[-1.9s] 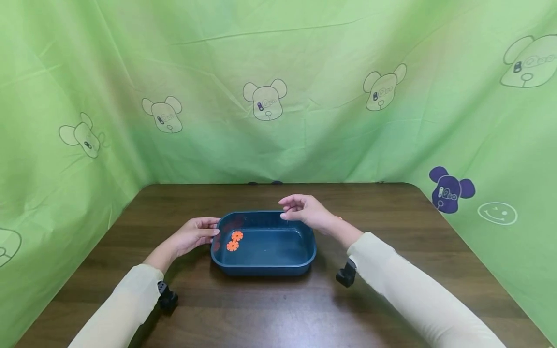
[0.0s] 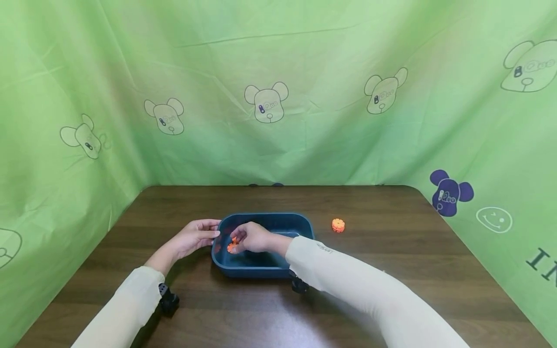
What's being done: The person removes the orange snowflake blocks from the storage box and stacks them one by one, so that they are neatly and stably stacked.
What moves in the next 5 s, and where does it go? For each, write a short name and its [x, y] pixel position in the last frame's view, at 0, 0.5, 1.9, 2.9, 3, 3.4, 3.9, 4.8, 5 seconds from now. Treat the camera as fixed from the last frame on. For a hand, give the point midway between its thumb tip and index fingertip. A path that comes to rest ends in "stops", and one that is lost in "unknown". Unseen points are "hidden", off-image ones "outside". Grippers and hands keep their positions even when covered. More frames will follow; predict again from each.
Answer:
orange snowflake block: [232, 248] [234, 249] [237, 254] [241, 253] [242, 253] [245, 248] [255, 236] [291, 214] [299, 209]
right hand: [246, 244] [247, 248] [250, 255] [253, 253] [253, 253] [257, 248] [268, 237] [305, 214] [314, 210]

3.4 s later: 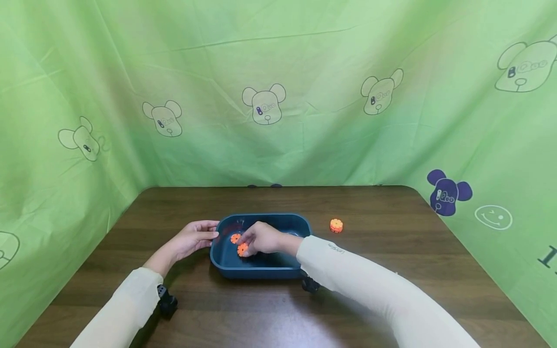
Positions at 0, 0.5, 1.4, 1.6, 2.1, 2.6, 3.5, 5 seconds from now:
orange snowflake block: [244, 249] [253, 237] [289, 214] [298, 210] [322, 208] [336, 210] [338, 220] [336, 224]
right hand: [255, 249] [266, 237] [303, 215] [312, 211] [336, 209] [350, 212] [353, 219] [352, 223]

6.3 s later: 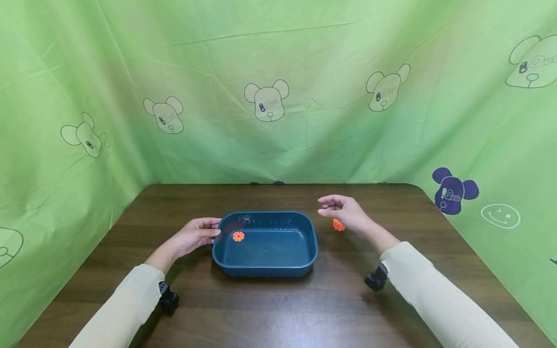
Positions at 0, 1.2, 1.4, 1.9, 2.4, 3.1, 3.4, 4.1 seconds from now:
orange snowflake block: [238, 236] [238, 236] [238, 236] [238, 236] [238, 238] [241, 240] [244, 245] [246, 246]
right hand: [333, 207] [265, 222] [259, 225] [254, 231] [251, 238] [251, 242] [255, 244] [258, 245]

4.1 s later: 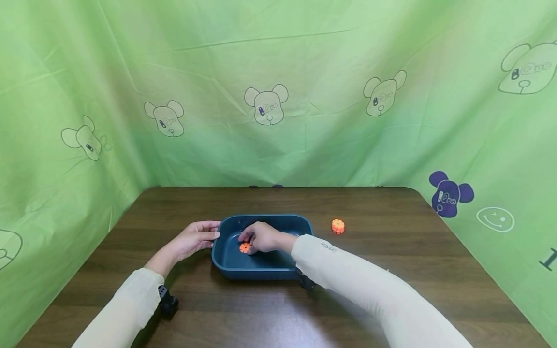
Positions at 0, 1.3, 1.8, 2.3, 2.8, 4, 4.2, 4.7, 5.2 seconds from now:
orange snowflake block: [245, 247] [247, 251] [248, 248] [252, 242] [262, 226] [310, 206] [319, 206] [336, 208] [341, 216]
right hand: [257, 247] [259, 251] [259, 248] [264, 241] [275, 226] [323, 207] [333, 207] [350, 210] [355, 216]

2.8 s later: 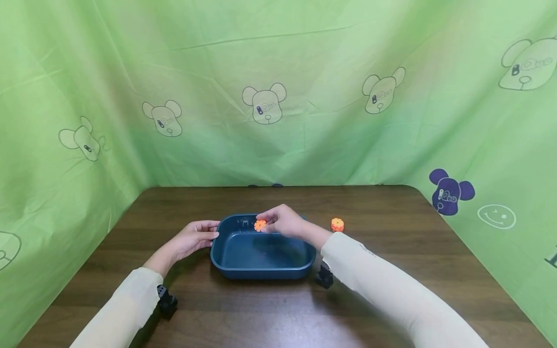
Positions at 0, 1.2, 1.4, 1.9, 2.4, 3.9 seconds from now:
orange snowflake block: [261, 225] [309, 206] [318, 206] [335, 207] [340, 215] [337, 223]
right hand: [274, 225] [322, 206] [332, 206] [350, 209] [354, 215] [352, 222]

